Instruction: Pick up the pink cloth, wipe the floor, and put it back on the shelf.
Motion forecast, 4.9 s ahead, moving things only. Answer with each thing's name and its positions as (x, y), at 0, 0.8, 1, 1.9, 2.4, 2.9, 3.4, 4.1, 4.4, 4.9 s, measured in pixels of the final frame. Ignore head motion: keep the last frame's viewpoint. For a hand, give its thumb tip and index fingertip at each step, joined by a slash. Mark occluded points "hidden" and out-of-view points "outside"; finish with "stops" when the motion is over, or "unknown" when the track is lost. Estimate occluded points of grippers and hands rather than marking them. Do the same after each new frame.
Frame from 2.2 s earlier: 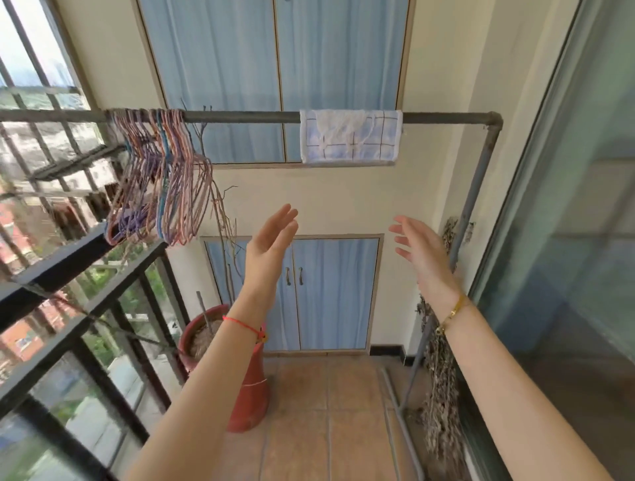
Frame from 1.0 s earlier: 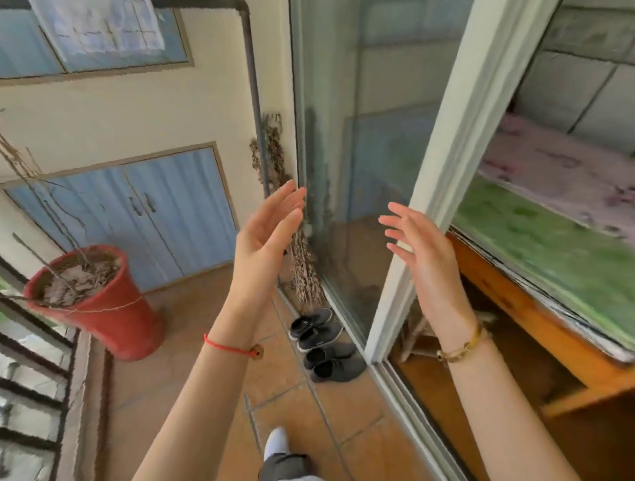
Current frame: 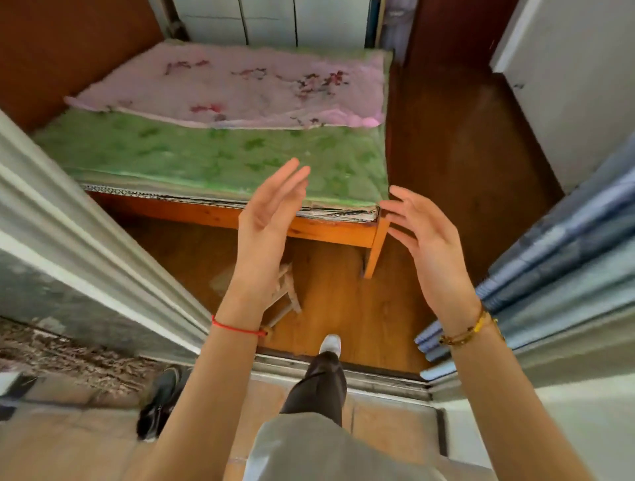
left hand: (306, 189)/(307, 163) (435, 45)/(438, 37) (466, 35)/(466, 28) outside outside outside outside outside outside outside
right hand: (409, 201)/(391, 189) (508, 66)/(500, 65) (531, 52)/(523, 51) outside outside outside outside outside outside outside

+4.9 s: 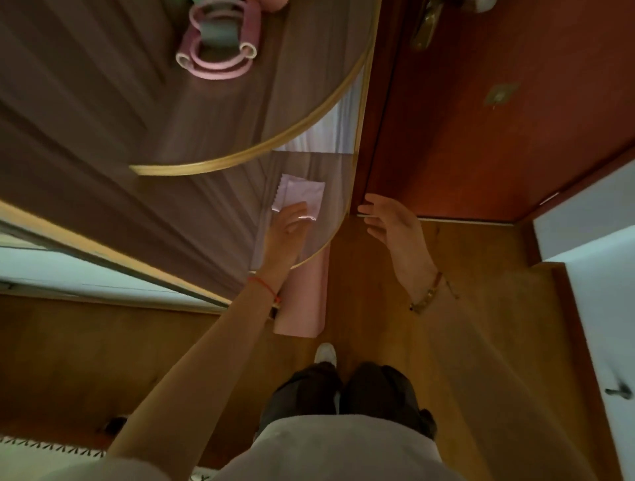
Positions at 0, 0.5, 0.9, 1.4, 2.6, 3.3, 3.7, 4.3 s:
pink cloth with scalloped edges: (299, 196) (299, 196) (300, 197) (353, 223) outside outside outside (460, 466)
left hand: (306, 224)/(307, 211) (315, 221)/(305, 211) (309, 219)/(302, 212) (349, 203)/(355, 208) outside outside (494, 470)/(507, 466) (484, 437)/(496, 431)
right hand: (374, 203)/(365, 197) (369, 198)/(362, 196) (370, 203)/(363, 202) (379, 221)/(376, 219) outside outside outside (453, 457)/(465, 448)

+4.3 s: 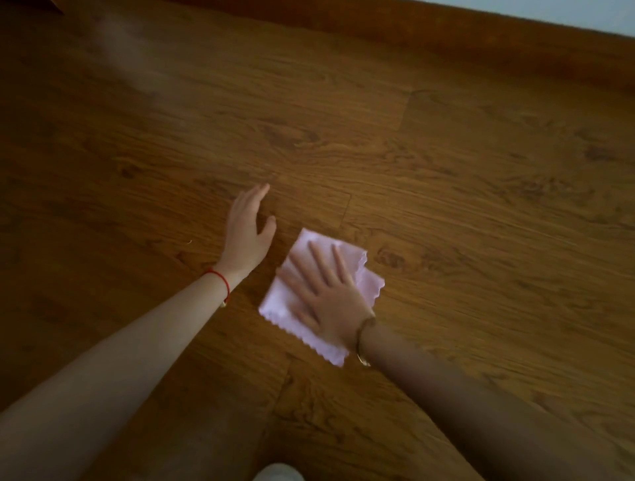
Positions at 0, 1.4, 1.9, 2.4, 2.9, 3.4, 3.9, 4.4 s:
pink cloth with scalloped edges: (320, 293) (516, 371) (632, 317) (517, 247) (433, 311) (600, 433) outside (606, 265)
left hand: (272, 216)/(267, 186) (420, 295)/(436, 256) (463, 285)/(477, 247) (409, 253)/(416, 215) (404, 303)/(419, 260) (507, 341)/(538, 300) (549, 315)/(574, 271) (465, 249)/(469, 203)
right hand: (292, 305)/(285, 267) (468, 353)/(491, 312) (580, 282)/(628, 263) (478, 227)/(514, 199) (381, 312)/(397, 259) (537, 405)/(562, 347) outside (553, 240)/(594, 214)

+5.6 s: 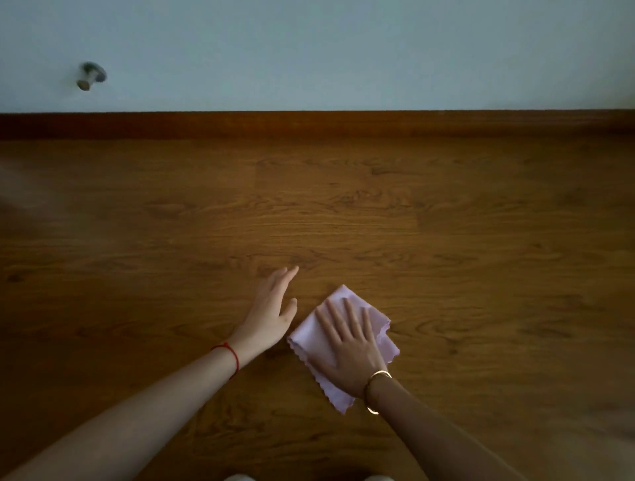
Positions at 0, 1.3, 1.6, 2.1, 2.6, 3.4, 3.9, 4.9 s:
pink cloth with scalloped edges: (343, 344) (400, 260) (382, 174) hidden hidden hidden hidden hidden
left hand: (295, 298)/(296, 266) (377, 235)/(375, 232) (344, 123)/(339, 114) unknown
right hand: (307, 356)/(320, 310) (435, 264)/(438, 265) (432, 187)/(427, 177) unknown

